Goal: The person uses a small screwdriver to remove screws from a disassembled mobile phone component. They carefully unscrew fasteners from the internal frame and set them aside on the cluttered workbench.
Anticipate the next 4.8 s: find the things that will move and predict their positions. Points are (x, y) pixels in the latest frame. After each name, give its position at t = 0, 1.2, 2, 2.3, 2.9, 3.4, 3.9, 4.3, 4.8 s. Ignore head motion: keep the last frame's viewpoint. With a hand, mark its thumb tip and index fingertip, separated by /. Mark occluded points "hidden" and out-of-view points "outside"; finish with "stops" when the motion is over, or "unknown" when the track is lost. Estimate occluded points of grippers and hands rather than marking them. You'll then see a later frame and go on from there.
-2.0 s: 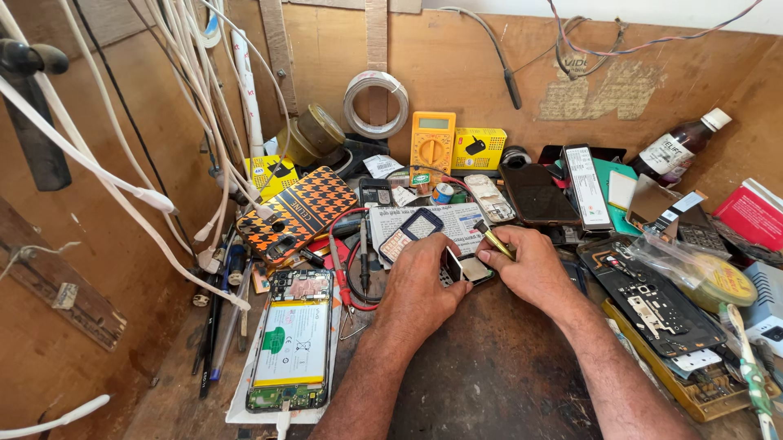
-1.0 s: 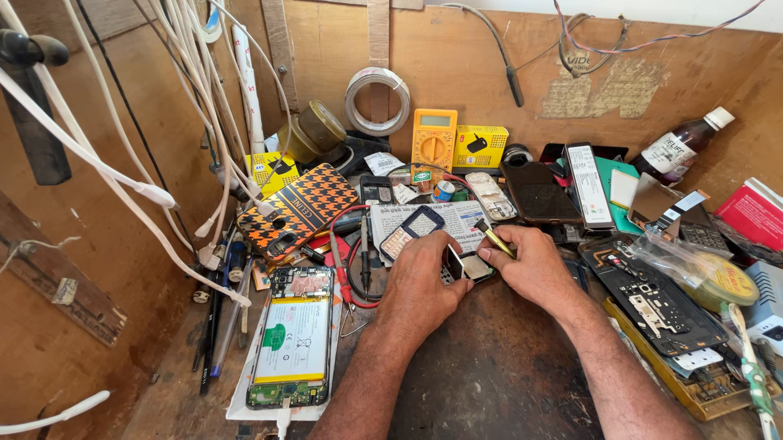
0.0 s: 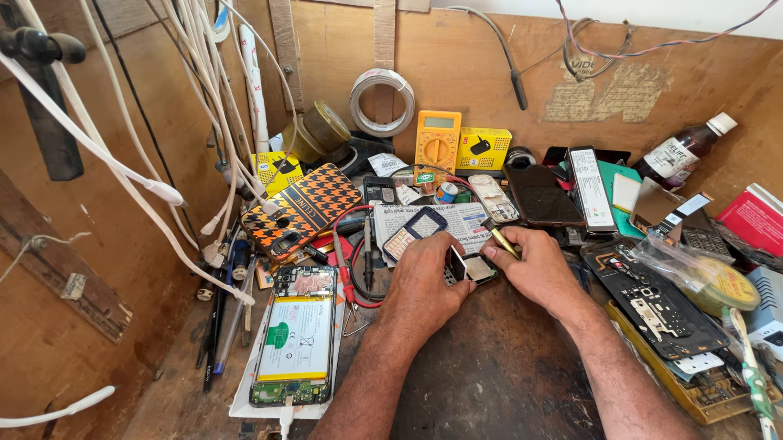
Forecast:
small yellow screwdriver with black cap: (504, 242) (504, 249) (498, 253) (543, 219) (504, 262) (508, 262) (514, 260) (520, 253) (511, 262)
right hand: (487, 251)/(488, 249) (480, 268)/(489, 260) (491, 261)/(487, 256) (525, 211)/(512, 223) (494, 263)/(490, 258) (498, 263)/(498, 259) (504, 258)/(503, 257) (515, 249)/(506, 251) (475, 281)/(490, 264)

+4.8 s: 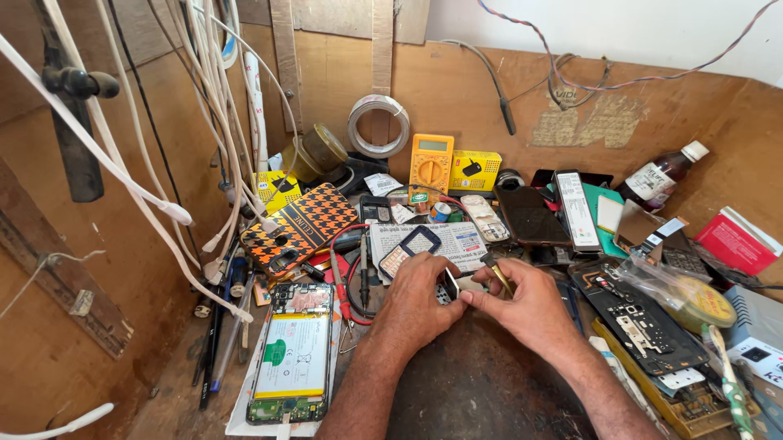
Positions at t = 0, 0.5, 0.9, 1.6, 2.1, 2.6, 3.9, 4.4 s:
small yellow screwdriver with black cap: (502, 279) (500, 281) (494, 282) (482, 259) (484, 260) (477, 260) (490, 255) (488, 259)
left hand: (463, 301)/(450, 275) (464, 303)/(451, 274) (463, 303)/(450, 270) (460, 303)/(447, 260) stops
right hand: (468, 297)/(482, 281) (473, 300)/(479, 284) (474, 298)/(482, 287) (473, 294)/(487, 279) (469, 278)/(466, 270) (460, 287)/(459, 278) (480, 269)/(479, 268) (471, 278)/(475, 275)

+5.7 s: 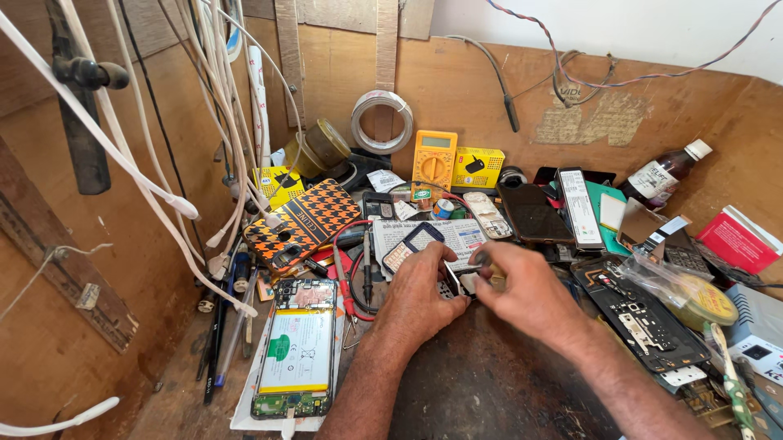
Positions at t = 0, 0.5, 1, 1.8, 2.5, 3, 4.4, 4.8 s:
small yellow screwdriver with black cap: (475, 268) (482, 257) (482, 265) (485, 263) (501, 257) (502, 254) (535, 252) (546, 263)
small translucent film with green tab: (469, 282) (474, 285) hidden hidden hidden hidden (510, 267) (513, 270)
right hand: (480, 287)/(482, 269) (469, 270)/(471, 271) (468, 279)/(473, 274) (482, 279)/(479, 264) (481, 274)/(494, 273) (484, 270)/(495, 266) (511, 257)/(511, 259) (519, 264)/(519, 264)

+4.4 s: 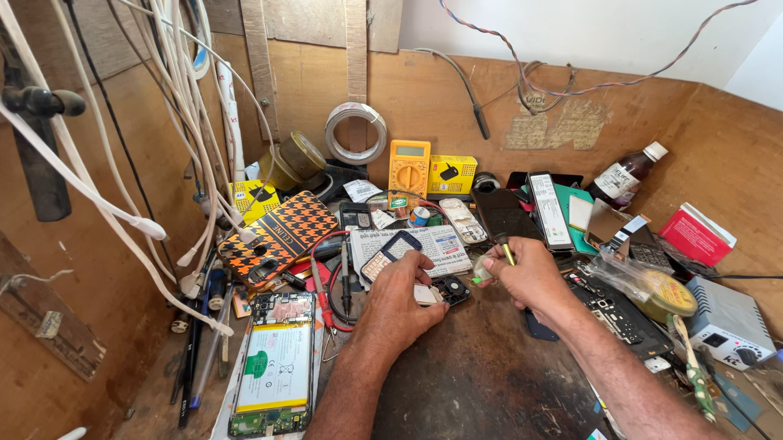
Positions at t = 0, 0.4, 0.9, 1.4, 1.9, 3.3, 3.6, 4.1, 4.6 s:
small yellow screwdriver with black cap: (509, 255) (520, 266) (528, 271) (530, 272) (541, 267) (494, 276) (484, 278) (466, 319) (497, 294)
small translucent film with green tab: (485, 271) (488, 274) (493, 271) (500, 285) (502, 289) (502, 289) (502, 289) (502, 289) hidden
right hand: (487, 261)/(487, 263) (495, 268)/(495, 268) (504, 268)/(503, 266) (505, 280)/(508, 278) (513, 272)/(521, 275) (485, 280)/(486, 279) (473, 282)/(477, 283) (453, 322)/(464, 308) (484, 297)/(490, 289)

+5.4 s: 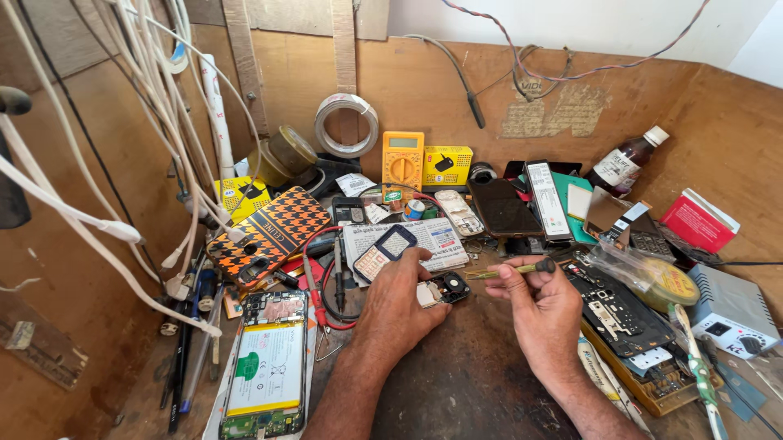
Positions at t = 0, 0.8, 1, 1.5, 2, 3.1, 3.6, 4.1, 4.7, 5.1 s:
small yellow screwdriver with black cap: (514, 270) (504, 267) (502, 267) (510, 263) (525, 258) (512, 283) (506, 272) (491, 265) (493, 227) (468, 256)
small disassembled keypad phone body: (437, 291) (441, 288) (440, 287) (445, 284) (451, 283) (453, 275) (456, 233) (418, 231) (405, 223) (397, 221)
left hand: (444, 308)/(426, 255) (444, 307)/(429, 247) (446, 308)/(431, 248) (456, 301)/(437, 236) (461, 301)/(443, 231) (468, 280)/(427, 215) (395, 227)/(419, 211) (365, 212)/(417, 197) (357, 197)/(407, 197) (350, 190)/(404, 195)
right hand: (506, 269)/(505, 266) (499, 266)/(497, 262) (497, 267)/(496, 262) (499, 263)/(499, 257) (520, 252)/(511, 257) (494, 266)/(489, 280) (495, 251)/(493, 258) (482, 242)/(468, 256) (478, 231)/(478, 224) (458, 253)/(452, 247)

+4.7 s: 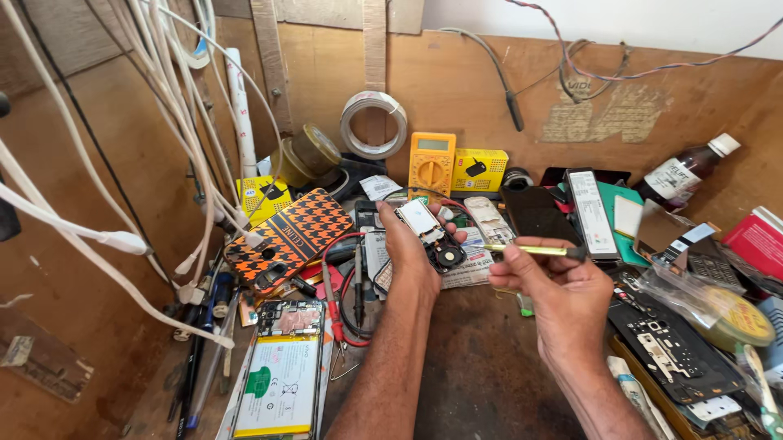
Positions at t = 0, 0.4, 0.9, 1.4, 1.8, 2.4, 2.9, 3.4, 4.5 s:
small yellow screwdriver with black cap: (533, 249) (503, 281) (496, 287) (488, 290) (474, 302) (463, 313) (463, 314) (465, 312) (510, 275)
small disassembled keypad phone body: (431, 236) (423, 233) (423, 234) (422, 238) (419, 238) (412, 239) (410, 238) (411, 243) (419, 234)
left hand: (379, 205)/(434, 207) (373, 198)/(431, 205) (371, 202)/(425, 209) (371, 206)/(424, 209) (365, 212)/(417, 211) (356, 221)/(406, 213) (353, 226)/(403, 220) (354, 227)/(403, 222) (364, 209)/(418, 204)
right hand: (516, 253)/(515, 244) (491, 277)/(484, 269) (482, 284)/(475, 277) (475, 291)/(469, 283) (457, 299)/(462, 283) (448, 310)/(453, 293) (450, 311)/(452, 293) (454, 309)/(456, 292) (494, 272)/(487, 265)

